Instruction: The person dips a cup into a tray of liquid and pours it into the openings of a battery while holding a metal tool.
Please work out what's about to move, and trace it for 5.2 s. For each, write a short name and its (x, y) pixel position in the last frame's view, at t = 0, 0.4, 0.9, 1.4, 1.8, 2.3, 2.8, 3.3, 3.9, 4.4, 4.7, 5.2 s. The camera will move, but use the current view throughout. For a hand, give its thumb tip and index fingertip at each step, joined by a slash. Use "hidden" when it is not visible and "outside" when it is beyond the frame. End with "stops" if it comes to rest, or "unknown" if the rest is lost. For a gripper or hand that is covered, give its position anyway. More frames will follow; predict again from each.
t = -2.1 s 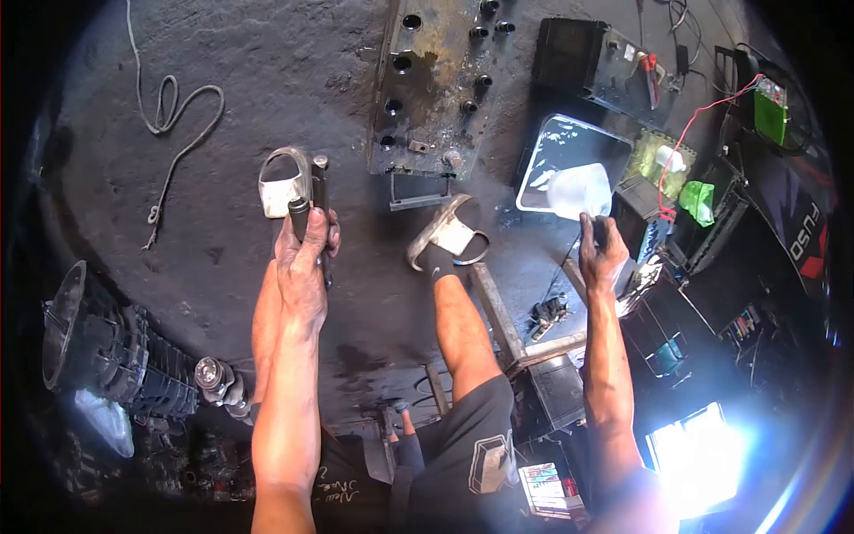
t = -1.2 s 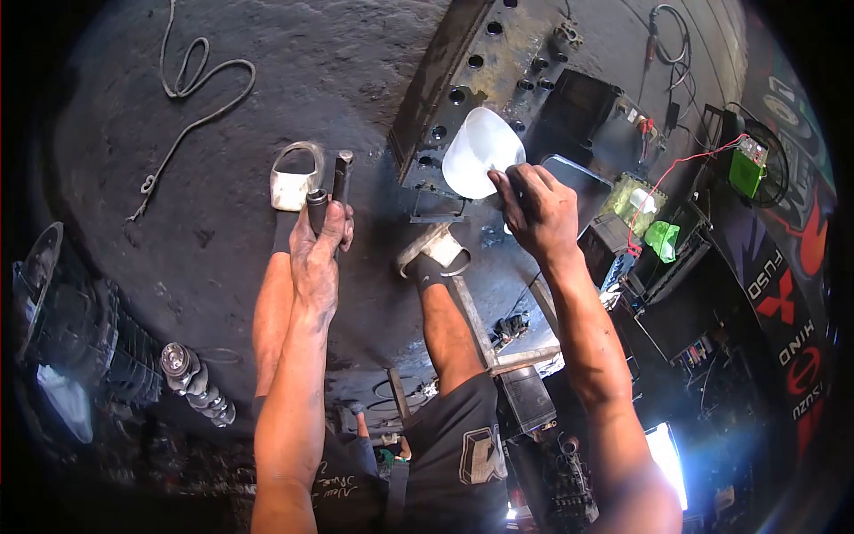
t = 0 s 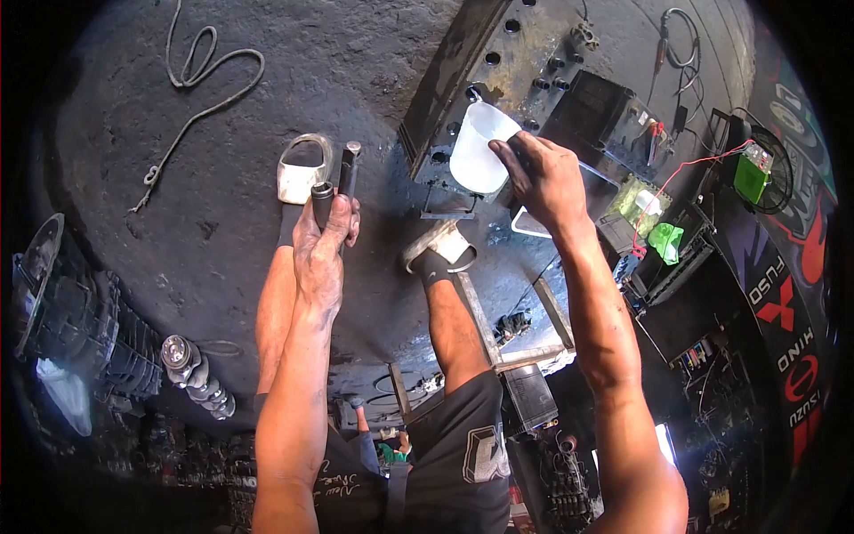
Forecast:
translucent white plastic cup: (483, 148) (483, 151) (482, 152) (483, 152) (484, 152) (485, 155) (484, 152) (483, 149) (485, 140) (546, 182) (574, 225) (583, 208)
metal wrench bar and socket: (339, 202) (340, 201) (340, 201) (340, 201) (341, 201) (340, 200) (339, 199) (337, 198) (332, 193) (353, 193) (386, 202) (419, 203)
right hand: (495, 146)/(520, 156) (494, 147)/(516, 156) (494, 147)/(516, 157) (493, 144)/(513, 150) (494, 142)/(515, 149) (494, 139)/(515, 147) (492, 132)/(517, 140) (490, 122)/(516, 133) (487, 104)/(512, 113) (572, 186)/(580, 197) (575, 225)/(585, 228) (577, 206)/(579, 214)

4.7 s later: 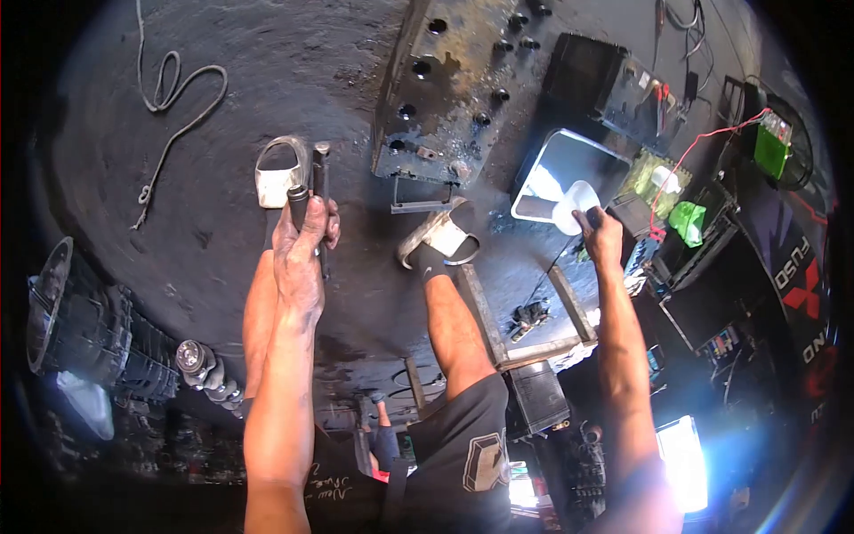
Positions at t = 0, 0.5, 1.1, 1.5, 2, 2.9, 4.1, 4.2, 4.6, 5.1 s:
translucent white plastic cup: (575, 208) (593, 189) (556, 181) (561, 182) (560, 201) (434, 88) stops
metal wrench bar and socket: (315, 207) (343, 204) (370, 219) (346, 226) (325, 225) (257, 210) (250, 207) stops
left hand: (314, 194)/(328, 198) (334, 198)/(344, 194) (365, 212)/(374, 213) (346, 216)/(362, 223) (329, 215)/(341, 217) (251, 201)/(276, 203) (240, 197)/(269, 201) stops
right hand: (576, 209)/(589, 211) (586, 186)/(589, 196) (541, 190)/(539, 185) (556, 200)/(563, 201) (565, 234)/(576, 240) (452, 86)/(492, 97) (443, 60)/(479, 64) (442, 59)/(478, 63) (443, 57)/(481, 64) (444, 54)/(486, 61)

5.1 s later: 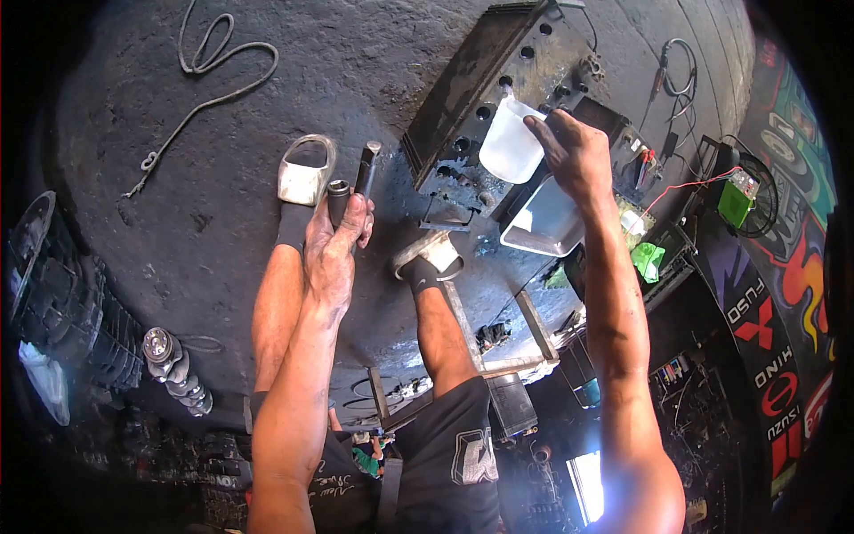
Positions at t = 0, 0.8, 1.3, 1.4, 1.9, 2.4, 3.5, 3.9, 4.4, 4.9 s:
translucent white plastic cup: (512, 140) (519, 138) (527, 132) (545, 129) (582, 237) (571, 232) (547, 211) (546, 207) (577, 239) (561, 231)
metal wrench bar and socket: (355, 200) (354, 199) (363, 197) (379, 190) (415, 208) (505, 168) (431, 303) (415, 309) (413, 296) (435, 309)
right hand: (530, 120)/(553, 132) (532, 103)/(555, 116) (546, 105)/(565, 117) (571, 134)/(584, 146) (583, 244)/(587, 249) (566, 243)/(571, 243) (548, 223)/(557, 219) (532, 216)/(555, 213) (564, 238)/(584, 244) (548, 232)/(567, 238)

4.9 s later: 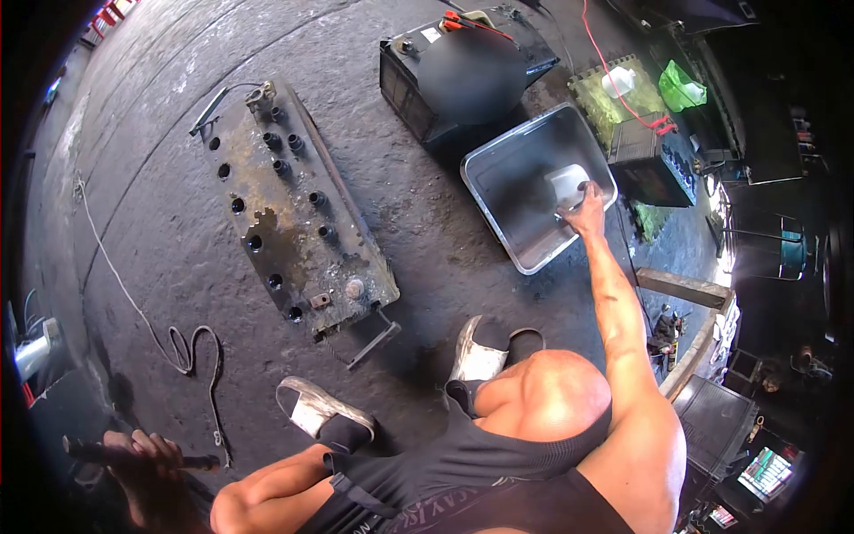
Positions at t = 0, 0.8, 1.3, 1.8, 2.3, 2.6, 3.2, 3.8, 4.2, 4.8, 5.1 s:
translucent white plastic cup: (567, 187) (515, 200) (295, 172) (203, 196) (199, 187) (197, 191) (195, 195) (190, 197) (194, 191) (186, 197) (186, 196)
metal wrench bar and socket: (133, 457) (122, 447) (111, 451) (112, 460) stops
left hand: (123, 456)/(132, 449) (105, 450)/(121, 436) (94, 448)/(116, 442) (94, 456)/(119, 451) (93, 456)/(119, 452) (95, 454)/(121, 453) stops
right hand: (561, 205)/(581, 184) (545, 197)/(546, 188) (354, 114)/(354, 102) (207, 138)/(223, 129) (188, 153)/(215, 124) (185, 162)/(215, 130) (182, 175)/(213, 131) (180, 174)/(204, 135) (184, 165)/(203, 128) (177, 183)/(197, 131) (177, 185)/(195, 126)

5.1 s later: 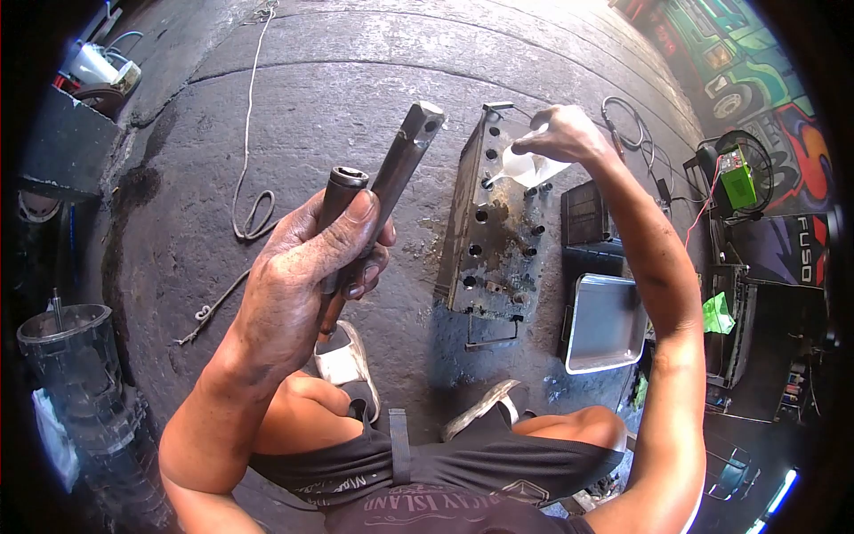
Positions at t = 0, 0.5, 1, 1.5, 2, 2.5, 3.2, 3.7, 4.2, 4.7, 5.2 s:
translucent white plastic cup: (535, 162) (526, 158) (546, 154) (642, 304) (625, 317) (625, 317) (635, 329) (646, 333) (641, 337) (616, 337) (624, 327)
metal wrench bar and socket: (368, 219) (370, 217) (372, 214) (417, 223) (479, 235) (482, 241) (453, 241) (439, 241) (438, 242) (444, 251) (445, 243)
left hand: (357, 182)/(388, 232) (358, 178)/(389, 230) (364, 179)/(391, 220) (414, 180)/(427, 216) (485, 198)/(486, 219) (489, 197)/(489, 225) (461, 187)/(468, 215) (440, 203)/(452, 205) (445, 204)/(447, 220) (453, 225)/(450, 222) (452, 219)/(444, 229)
right hand: (518, 143)/(540, 126) (509, 147)/(535, 130) (550, 140)/(561, 127) (658, 301)/(646, 295) (618, 327)/(626, 326) (595, 325)/(617, 299) (611, 311)/(627, 328) (614, 331)/(644, 331) (618, 348)/(645, 332) (589, 344)/(618, 333) (626, 326)/(618, 324)

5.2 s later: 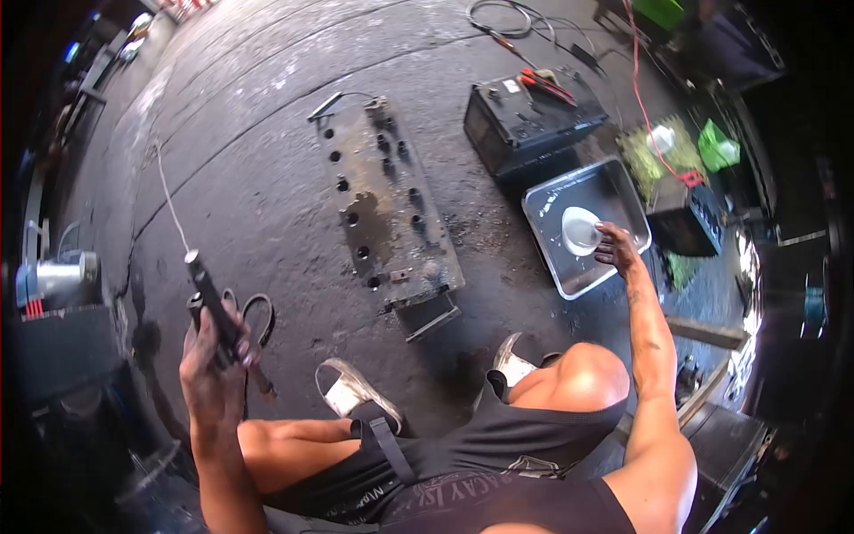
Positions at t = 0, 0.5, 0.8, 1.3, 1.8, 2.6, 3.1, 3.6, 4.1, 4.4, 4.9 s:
translucent white plastic cup: (582, 231) (447, 156) (345, 141) (313, 131) (313, 130) (304, 137) (305, 138) (320, 129) (319, 129) (313, 131) (311, 130)
metal wrench bar and socket: (220, 322) (215, 319) (209, 327) (197, 325) (196, 320) stops
left hand: (201, 311)/(223, 307) (196, 297)/(224, 306) (192, 302)/(220, 312) (184, 311)/(213, 322) stops
right hand: (598, 222)/(593, 222) (496, 111)/(486, 118) (388, 85)/(387, 92) (331, 91)/(360, 86) (325, 97)/(362, 90) (316, 109)/(351, 96) (315, 113)/(353, 97) (329, 107)/(362, 87) (326, 107)/(361, 83) (320, 110)/(356, 81) (318, 113)/(349, 63)

